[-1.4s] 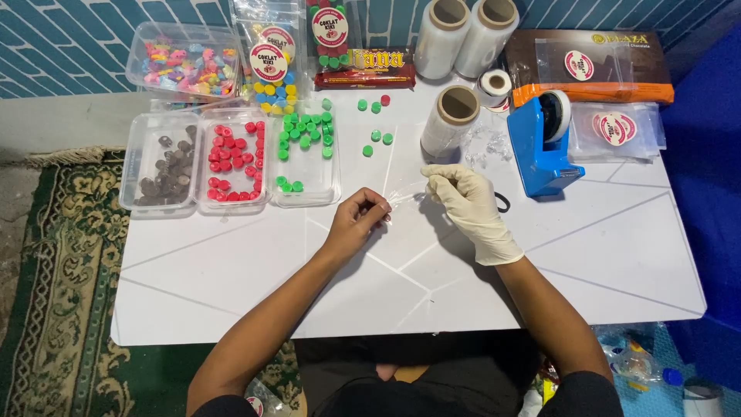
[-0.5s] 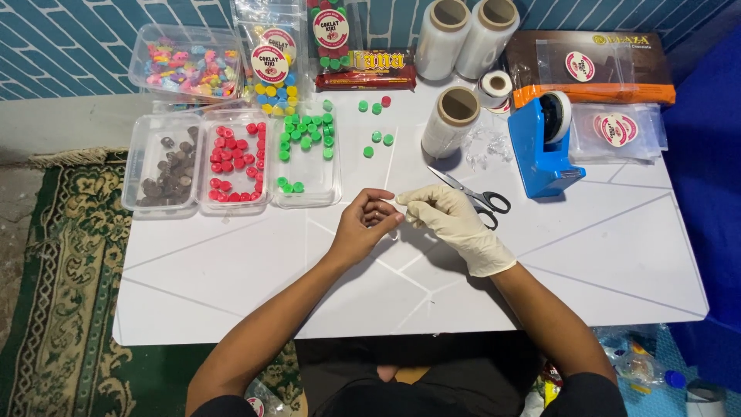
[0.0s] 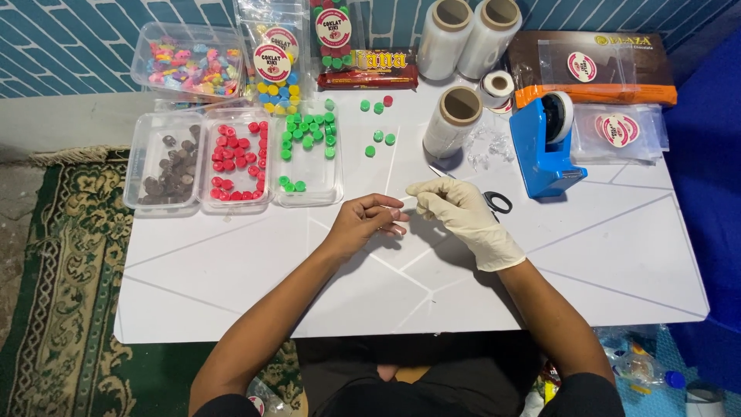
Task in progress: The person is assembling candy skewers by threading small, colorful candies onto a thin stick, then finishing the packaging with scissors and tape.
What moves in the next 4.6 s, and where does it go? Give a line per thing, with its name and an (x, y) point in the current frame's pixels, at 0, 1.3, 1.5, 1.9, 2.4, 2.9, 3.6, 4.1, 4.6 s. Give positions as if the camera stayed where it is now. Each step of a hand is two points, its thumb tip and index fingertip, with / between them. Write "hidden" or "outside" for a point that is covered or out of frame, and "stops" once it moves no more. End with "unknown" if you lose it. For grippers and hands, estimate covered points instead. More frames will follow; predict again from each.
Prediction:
left hand: (399, 212)/(402, 205) (401, 210)/(401, 204) (395, 209)/(401, 208) (394, 207)/(390, 197) (392, 205)/(394, 203) (394, 210)/(394, 203) (398, 213)/(388, 210) (385, 208)/(383, 205) (395, 215)/(388, 218)
right hand: (420, 196)/(413, 188) (415, 197)/(407, 195) (414, 198)/(407, 195) (409, 203)/(403, 200) (407, 209)/(402, 206) (402, 212)/(398, 210) (410, 201)/(405, 201) stops

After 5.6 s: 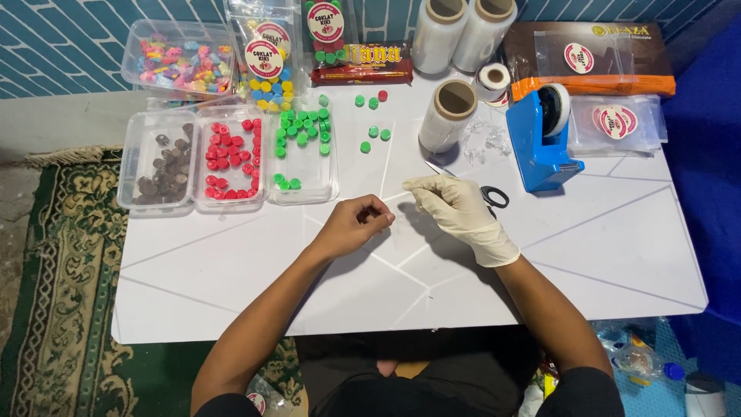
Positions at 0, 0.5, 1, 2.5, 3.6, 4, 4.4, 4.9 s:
small piece of clear plastic wrap: (399, 208) (396, 208) (404, 210) (396, 229) (390, 237) (383, 239) (395, 217) (397, 211)
left hand: (389, 219)/(387, 220) (377, 221)/(377, 227) (376, 191)/(392, 197) (383, 218)/(389, 218) (389, 231)/(395, 233) (385, 223)/(391, 206) (346, 176)/(345, 163) (289, 162)/(293, 173)
right hand: (416, 190)/(408, 185) (417, 194)/(407, 187) (413, 184)/(409, 186) (412, 231)/(389, 217) (399, 263)/(383, 229) (393, 239)/(388, 242) (405, 201)/(393, 206) (408, 196)/(398, 200)

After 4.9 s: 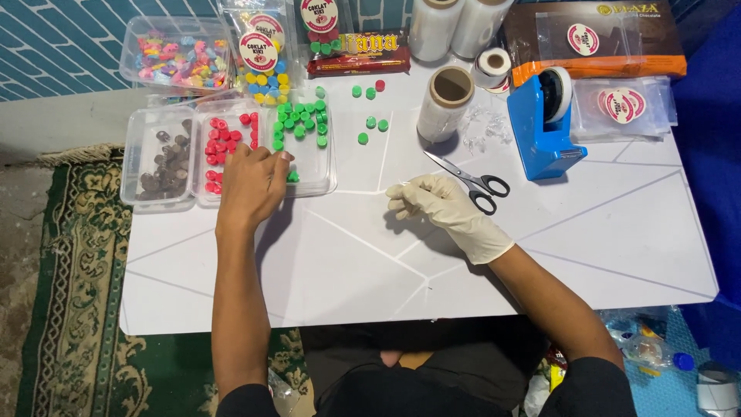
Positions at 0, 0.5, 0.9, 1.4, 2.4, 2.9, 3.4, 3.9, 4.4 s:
round green candy: (293, 176) (289, 177) hidden hidden (392, 196) stops
left hand: (285, 155)/(290, 166) (303, 168)/(295, 176) (297, 174)/(301, 181) (304, 168)/(305, 178) (392, 203)/(393, 189) (396, 205)/(396, 188) (396, 207)/(396, 188) (375, 187)/(386, 193) (390, 205)/(393, 200)
right hand: (404, 187)/(394, 191) (402, 187)/(394, 192) (404, 185)/(395, 191) (403, 185)/(394, 190) (405, 185)/(395, 191) (404, 188)/(395, 194) (400, 196)/(395, 195) (392, 202)/(385, 197) (397, 198)/(393, 195)

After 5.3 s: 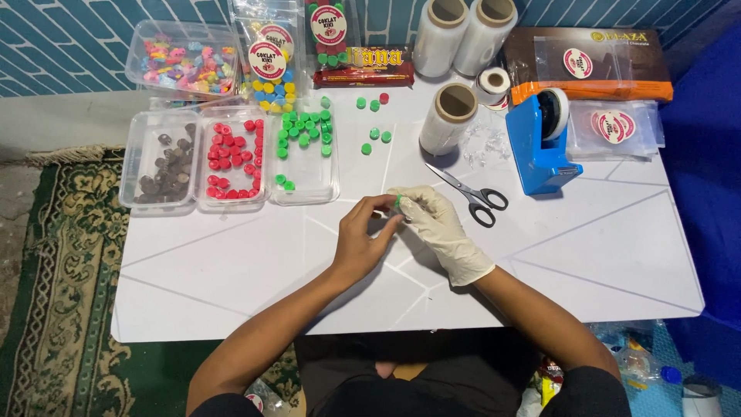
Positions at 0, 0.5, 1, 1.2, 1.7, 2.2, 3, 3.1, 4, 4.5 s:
small piece of clear plastic wrap: (395, 208) (394, 211) (395, 205) (394, 203) (391, 207) (392, 206) (392, 202) (392, 203) (385, 210) (381, 201)
left hand: (401, 217)/(394, 198) (391, 210)/(389, 203) (394, 219)/(400, 209) (404, 219)/(384, 194) (400, 215)/(393, 198) (387, 210)/(388, 207) (396, 211)/(388, 201) (389, 207)/(388, 202) (379, 210)/(382, 207) (375, 199)/(377, 198)
right hand: (398, 201)/(393, 191) (398, 206)/(397, 179) (401, 198)/(397, 179) (403, 194)/(403, 175) (393, 205)/(396, 180) (394, 209)/(395, 181) (397, 202)/(404, 181) (396, 202)/(403, 180) (399, 205)/(406, 179) (384, 224)/(389, 194)

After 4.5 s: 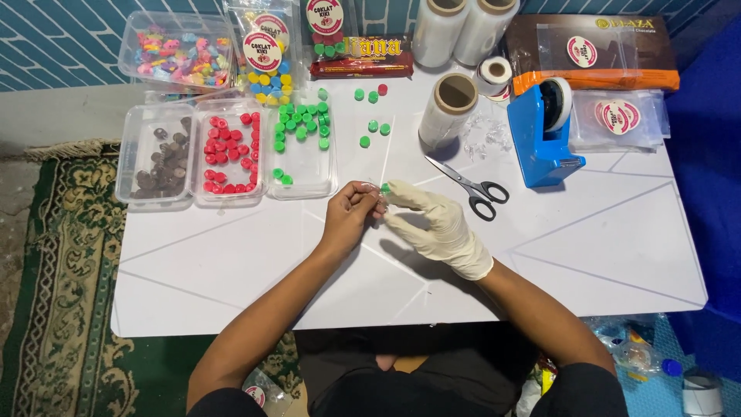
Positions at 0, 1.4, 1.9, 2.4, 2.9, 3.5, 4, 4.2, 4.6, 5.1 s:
small piece of clear plastic wrap: (380, 193) (390, 205) (393, 211) hidden hidden (387, 209) stops
round green candy: (386, 188) (394, 203) (395, 211) hidden hidden (389, 206) stops
left hand: (375, 192)/(377, 190) (385, 210)/(383, 217) (392, 210)/(386, 225) (383, 213)/(378, 224) (386, 214)/(383, 230) (383, 211)/(381, 225) stops
right hand: (383, 217)/(388, 187) (393, 208)/(397, 172) (399, 204)/(391, 202) (391, 217)/(382, 205) (391, 216)/(388, 206) (388, 219)/(386, 191) (389, 214)/(389, 192) (396, 202)/(391, 202) (399, 202)/(394, 191) (398, 201)/(391, 207)

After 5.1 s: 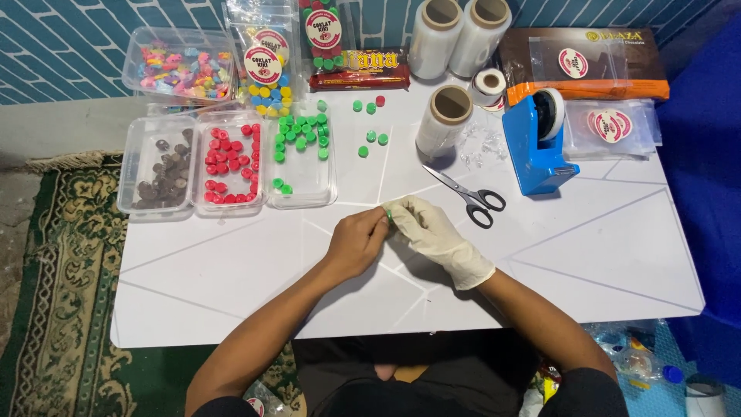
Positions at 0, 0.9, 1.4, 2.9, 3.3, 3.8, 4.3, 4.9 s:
right hand: (396, 211)/(389, 217) (384, 225)/(384, 207) (390, 224)/(381, 209) (386, 229)/(381, 222) (391, 220)/(392, 219) stops

